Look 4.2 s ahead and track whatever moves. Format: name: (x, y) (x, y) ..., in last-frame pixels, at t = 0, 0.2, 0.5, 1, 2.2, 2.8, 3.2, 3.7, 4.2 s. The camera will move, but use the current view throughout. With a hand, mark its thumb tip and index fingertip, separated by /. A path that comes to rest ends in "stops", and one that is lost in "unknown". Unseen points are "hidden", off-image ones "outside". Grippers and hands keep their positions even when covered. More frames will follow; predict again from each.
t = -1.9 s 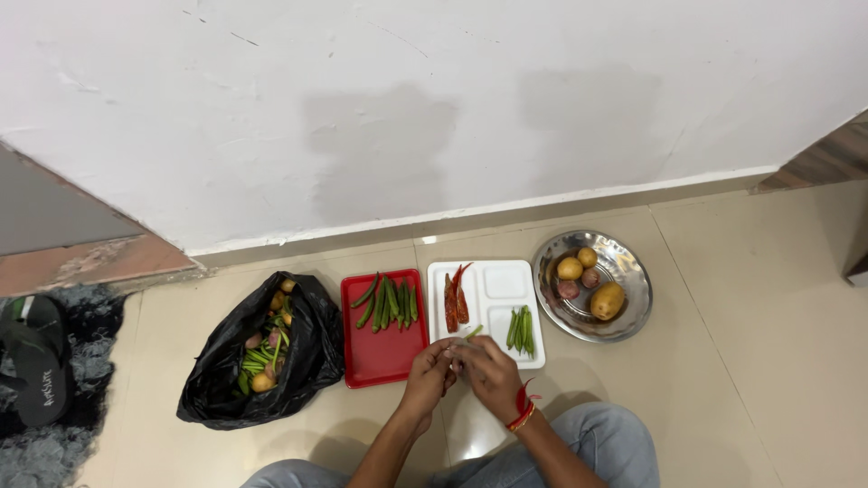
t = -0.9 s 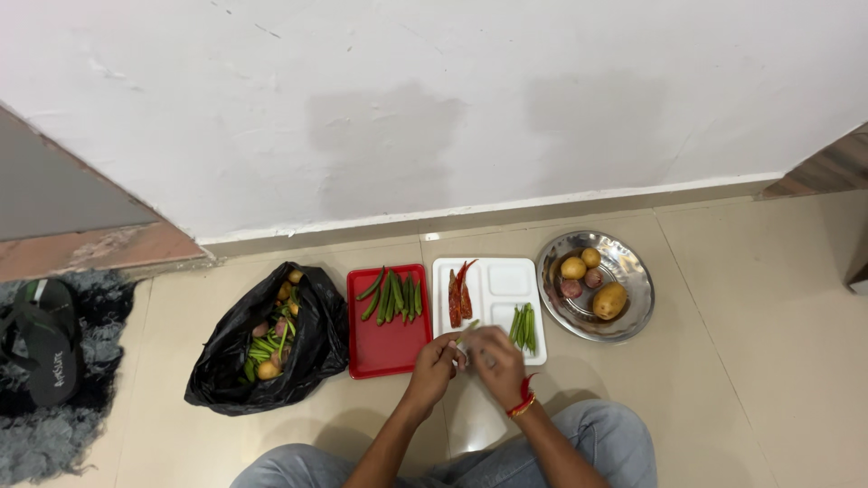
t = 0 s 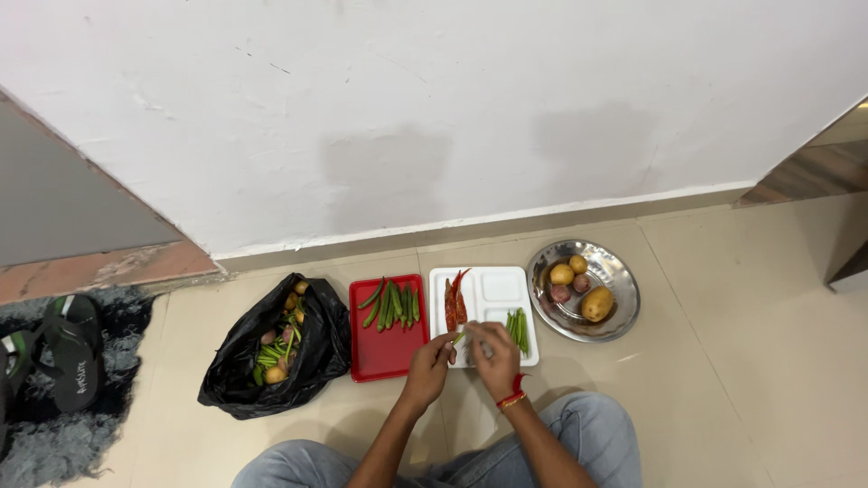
right hand: (475, 336)/(468, 321) (458, 352)/(448, 339) (467, 337)/(459, 322) (461, 345)/(452, 334) (472, 336)/(464, 322) (471, 336)/(464, 324) (474, 336)/(467, 321) (468, 343)/(461, 330) (467, 339)/(459, 324)

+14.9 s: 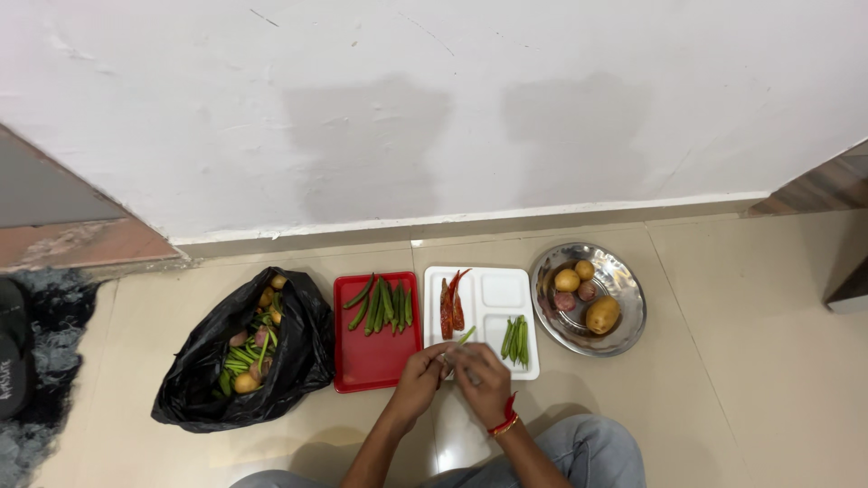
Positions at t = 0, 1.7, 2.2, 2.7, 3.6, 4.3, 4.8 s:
small gray cloth: (467, 370) (546, 402) (514, 378) (512, 373) (486, 356) (501, 342) (486, 364)
green bean pod: (461, 340) (523, 392) (496, 376) (496, 367) (474, 337) (477, 342) (481, 336)
left hand: (441, 361)/(455, 344) outside unknown
right hand: (460, 357)/(452, 344) (523, 398)/(524, 382) (499, 377)/(498, 366) (496, 371)/(495, 359) (481, 353)/(476, 340) (487, 348)/(481, 332) (481, 351)/(474, 337)

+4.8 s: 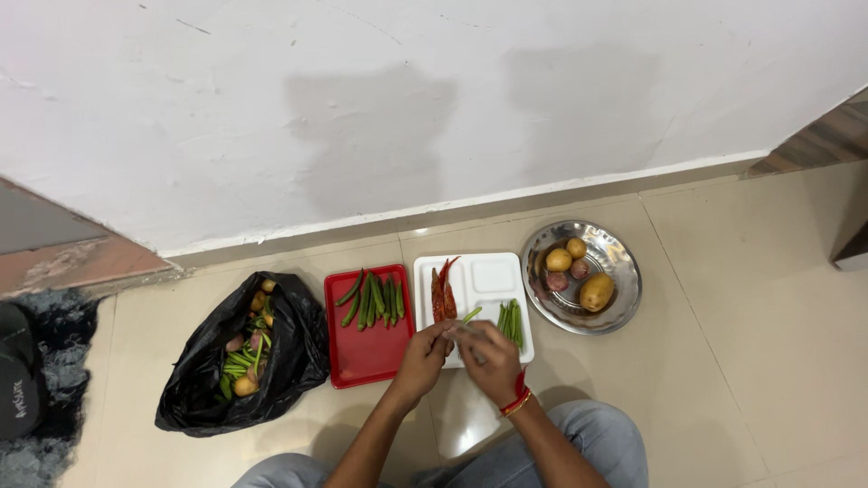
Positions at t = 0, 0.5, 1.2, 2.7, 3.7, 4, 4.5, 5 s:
small gray cloth: (472, 347) (477, 342) (544, 302) (475, 335) (483, 352) (478, 354) (469, 356) (475, 345)
green bean pod: hidden hidden hidden hidden (461, 346) (458, 348) (465, 325) (467, 325)
left hand: (446, 335)/(459, 324) (452, 336)/(464, 322) (455, 343)/(458, 337) (266, 360)/(248, 345) (451, 347)/(464, 337) (451, 342)/(460, 340) (448, 344)/(462, 334) (450, 344)/(458, 328)
right hand: (466, 334)/(457, 321) (469, 333)/(461, 320) (539, 297)/(538, 280) (480, 319)/(474, 311) (474, 344)/(468, 330) (469, 347)/(464, 334) (461, 347)/(456, 332) (469, 340)/(463, 327)

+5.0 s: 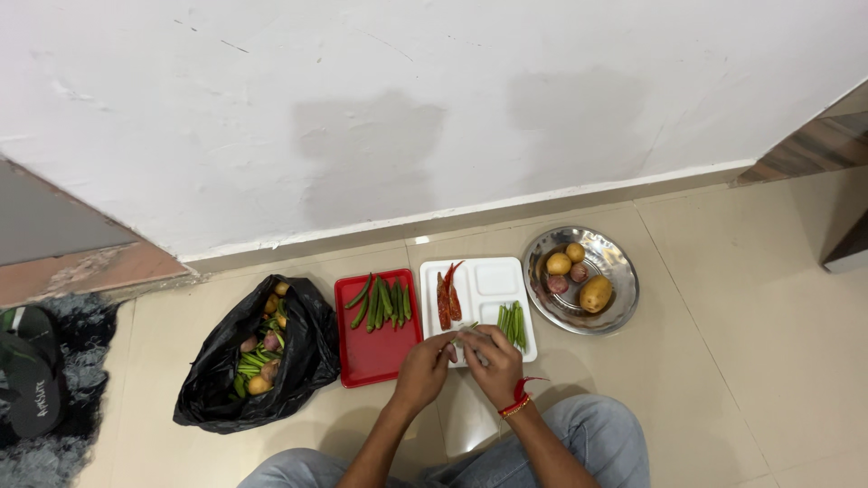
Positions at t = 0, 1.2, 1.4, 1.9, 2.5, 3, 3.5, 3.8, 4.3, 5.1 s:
small gray cloth: (475, 348) (474, 347) (476, 342) (470, 355) (468, 358) (493, 337) (501, 337) (498, 341) (524, 325) (468, 336)
green bean pod: (467, 329) (449, 331) (457, 340) (460, 336) (461, 337) (462, 338) (472, 328) (474, 342) (465, 322) (452, 330)
left hand: (450, 347)/(458, 332) (442, 348)/(453, 331) (448, 350)/(460, 339) (447, 348)/(457, 332) (443, 347)/(455, 335) (435, 339)/(437, 330) (465, 354)/(463, 328) (476, 350)/(469, 323) (468, 334)/(474, 326) (448, 336)/(461, 333)
right hand: (468, 343)/(462, 331) (465, 345)/(460, 330) (467, 342)/(459, 327) (464, 349)/(458, 337) (465, 349)/(459, 337) (488, 329)/(485, 315) (505, 328)/(501, 312) (503, 330)/(495, 314) (530, 318)/(524, 300) (484, 333)/(467, 311)

